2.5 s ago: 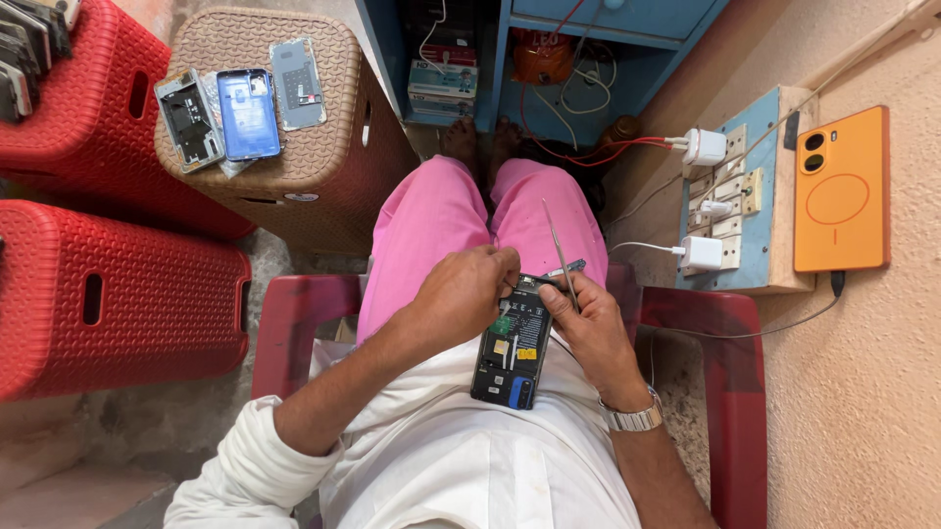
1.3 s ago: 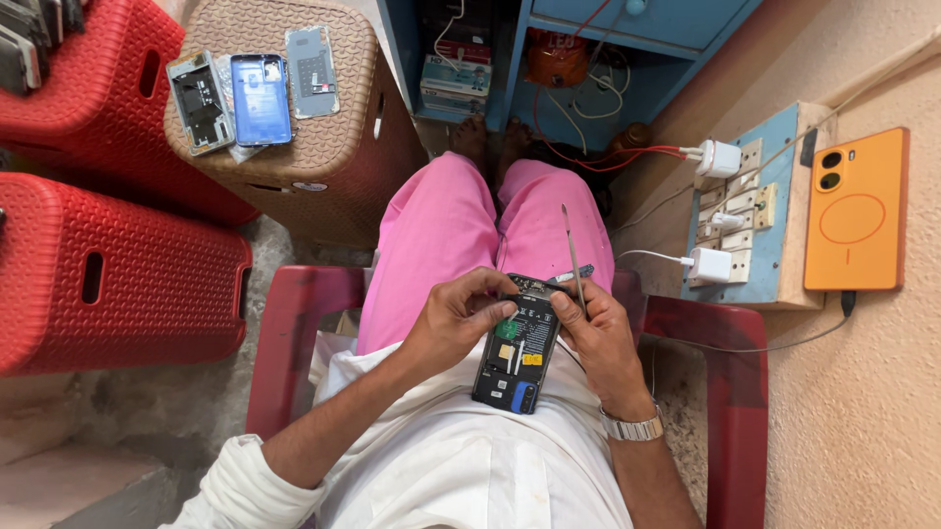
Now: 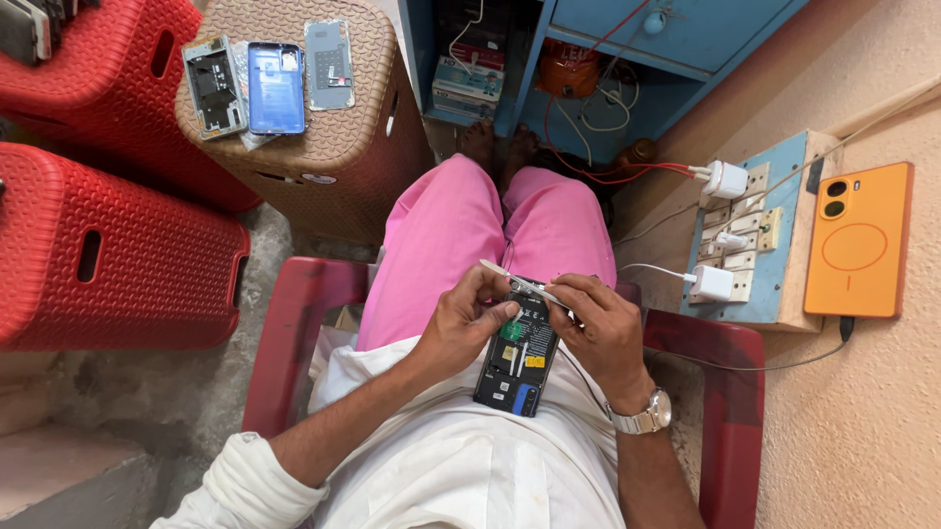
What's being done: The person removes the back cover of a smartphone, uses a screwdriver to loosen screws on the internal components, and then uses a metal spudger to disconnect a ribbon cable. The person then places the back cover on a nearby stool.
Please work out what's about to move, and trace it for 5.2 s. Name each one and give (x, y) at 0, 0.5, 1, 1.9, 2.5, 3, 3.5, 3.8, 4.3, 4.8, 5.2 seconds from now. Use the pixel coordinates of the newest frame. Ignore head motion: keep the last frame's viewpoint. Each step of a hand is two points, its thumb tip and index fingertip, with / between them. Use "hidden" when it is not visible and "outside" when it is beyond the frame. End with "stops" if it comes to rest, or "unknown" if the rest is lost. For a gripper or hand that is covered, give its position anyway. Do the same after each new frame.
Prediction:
thin metal spudger: (526, 285) (526, 289) (563, 270) (516, 329) (519, 319) (512, 322) (515, 315) (530, 306) (538, 297) (521, 302) (641, 263)
left hand: (513, 307)/(509, 293) (514, 302)/(516, 292) (516, 301)/(514, 295) (515, 309)/(525, 294) (507, 312)/(527, 294) (514, 309)/(527, 298) (520, 307)/(530, 294) (516, 310)/(522, 276) (512, 312)/(528, 310) (506, 298)/(521, 308) (502, 296)/(514, 312)
right hand: (551, 301)/(552, 285) (542, 308)/(550, 296) (544, 303)/(555, 285) (537, 330)/(540, 316) (535, 324)/(543, 312) (533, 325)/(543, 315) (535, 320)/(547, 311) (544, 316)/(556, 305) (545, 313)/(552, 306) (536, 323)/(544, 312) (615, 292)/(604, 284)

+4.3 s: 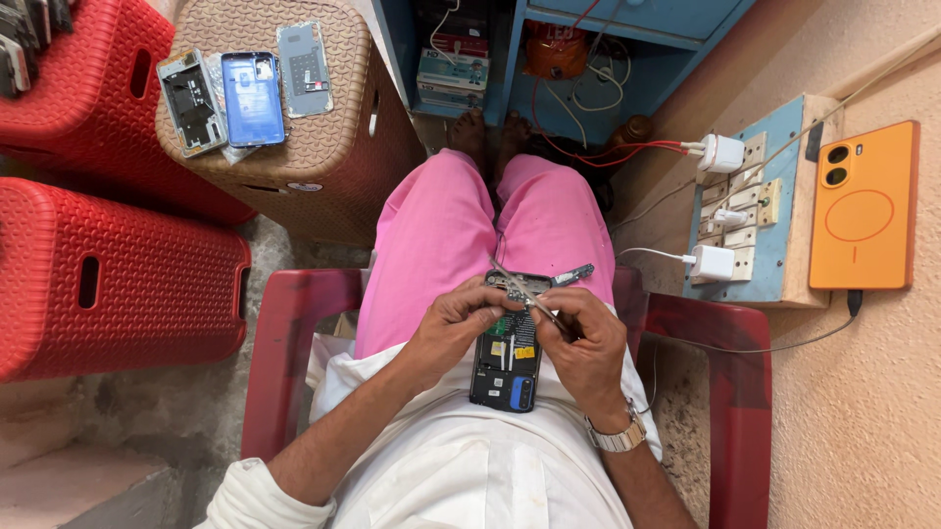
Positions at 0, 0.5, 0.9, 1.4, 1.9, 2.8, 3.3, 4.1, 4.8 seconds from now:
opened black smartphone: (509, 344) (505, 342) (500, 339) (490, 329) (444, 313) (423, 290) (428, 329) (473, 344) (474, 341)
thin metal spudger: (528, 295) (511, 302) (633, 254) (575, 270) (603, 252) (701, 65) (594, 238) (636, 249) (625, 245)
small narrow circuit board: (573, 275) (573, 275) (573, 275) (564, 284) (575, 258) (641, 75) (564, 254) (592, 271) (582, 268)
left hand: (503, 312)/(519, 309) (495, 298)/(512, 307) (492, 296)/(505, 311) (475, 284)/(490, 294) (426, 264)/(443, 275) (403, 266)/(420, 268) (439, 290)/(439, 307) (516, 306)/(512, 304) (326, 118)/(332, 134)
right hand: (536, 311)/(543, 303) (527, 322)/(534, 311) (608, 286)/(596, 278) (575, 289)/(582, 270) (590, 275)/(581, 286) (666, 108)/(657, 105) (585, 266)/(577, 276) (612, 279)/(607, 282) (604, 275)/(600, 278)

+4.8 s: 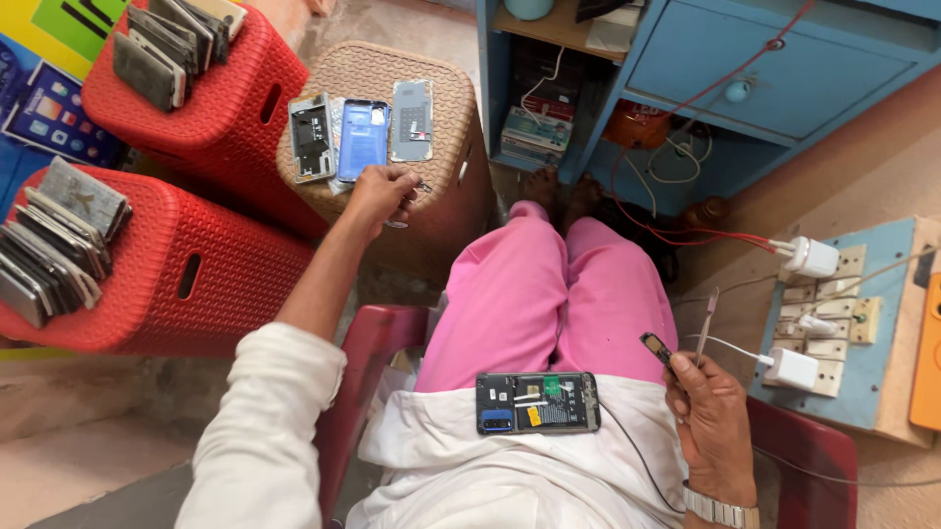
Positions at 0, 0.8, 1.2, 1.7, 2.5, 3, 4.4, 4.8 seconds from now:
thin metal spudger: (704, 332) (631, 334) (598, 348) (591, 345) (687, 341) stops
small narrow circuit board: (657, 350) (595, 362) (567, 371) (567, 371) (593, 351) (602, 338) stops
left hand: (425, 169)/(426, 183) (495, 279)/(516, 262) (560, 364)/(576, 363) (560, 365)/(574, 362) (579, 346)/(592, 347) (599, 332)/(609, 337) stops
right hand: (678, 360)/(672, 361) (617, 372)/(609, 373) (582, 377)/(577, 369) (579, 372)/(573, 365) (688, 343)/(658, 354) (643, 337)/(647, 334) (636, 333)/(641, 335) (632, 332)/(640, 337)

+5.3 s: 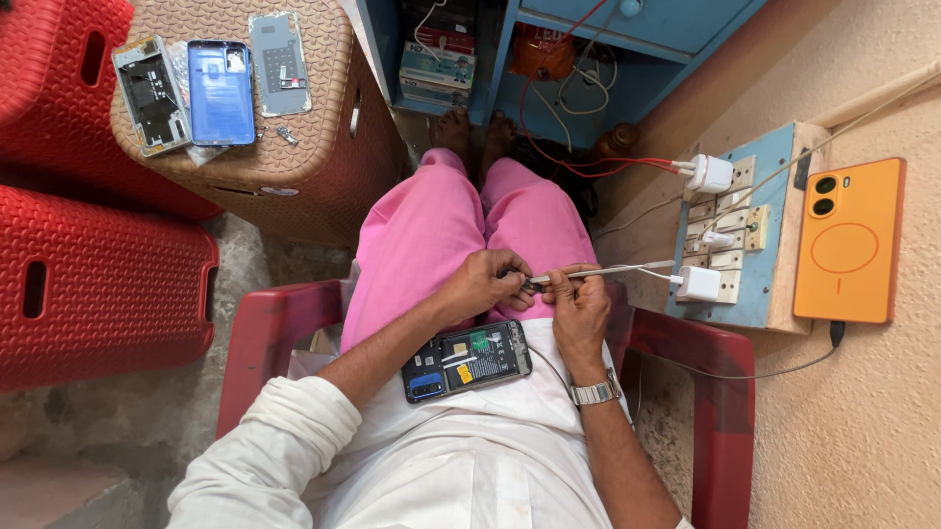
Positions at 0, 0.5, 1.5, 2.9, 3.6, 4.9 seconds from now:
thin metal spudger: (600, 270) (599, 265) (600, 263) (631, 286) (692, 317) outside
small narrow circuit board: (525, 282) (526, 283) (525, 284) (537, 288) (542, 300) outside
left hand: (520, 275)/(527, 277) (520, 278)/(531, 280) (519, 278)/(529, 279) (530, 288)/(532, 277) (519, 302)/(521, 289) outside
right hand: (552, 271)/(560, 273) (550, 267)/(559, 269) (550, 268)/(558, 269) (567, 283)/(570, 283) (593, 303)/(600, 295) outside

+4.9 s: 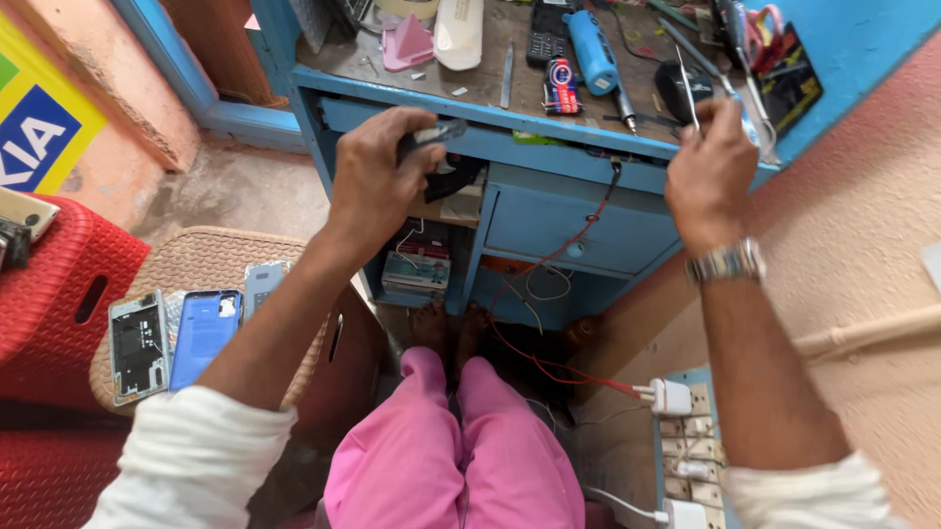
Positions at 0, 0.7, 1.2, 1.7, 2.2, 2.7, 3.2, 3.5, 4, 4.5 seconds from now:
thin metal spudger: (688, 91) (619, 65) stops
small narrow circuit board: (438, 134) (463, 93) stops
gray pen-shaped tool: (691, 50) (615, 78) (634, 75) (649, 35) (620, 41) (586, 48) (502, 33) (492, 31) (487, 43) (485, 56)
left hand: (439, 147)/(433, 119) (469, 121)/(458, 92) (460, 123)/(456, 99) (449, 127)/(454, 113) (465, 112)/(457, 107) (463, 120)/(459, 106) (457, 122)/(459, 109) stops
right hand: (691, 128)/(699, 110) (619, 110)/(635, 106) (653, 90)/(648, 105) (615, 60)/(611, 58) (571, 65)/(567, 65) (546, 56)/(541, 62) (483, 14)/(501, 29) (468, 18)/(491, 35) (470, 13)/(490, 27) (483, 16)/(490, 24)

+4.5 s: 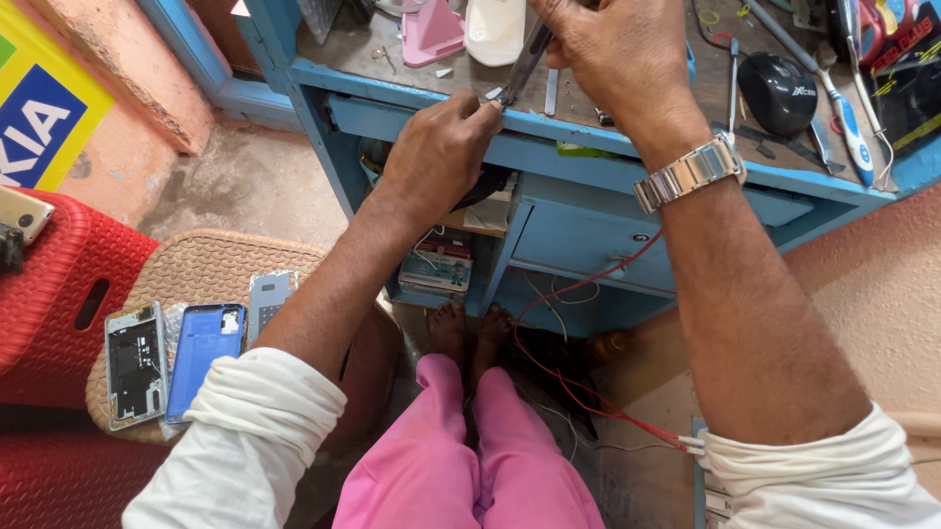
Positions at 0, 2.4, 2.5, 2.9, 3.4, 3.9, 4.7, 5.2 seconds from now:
small narrow circuit board: (497, 98) hidden hidden hidden (494, 96) (527, 60) (626, 71) (693, 79)
gray pen-shaped tool: (532, 47) hidden hidden hidden hidden (592, 105) (660, 123) (754, 138)
left hand: (488, 127)/(492, 113) (476, 122)/(495, 114) (475, 124)/(495, 113) (486, 119)/(493, 110) (498, 105)/(492, 97) (515, 59)/(526, 71) (522, 72)/(523, 69) (532, 77)/(537, 75)

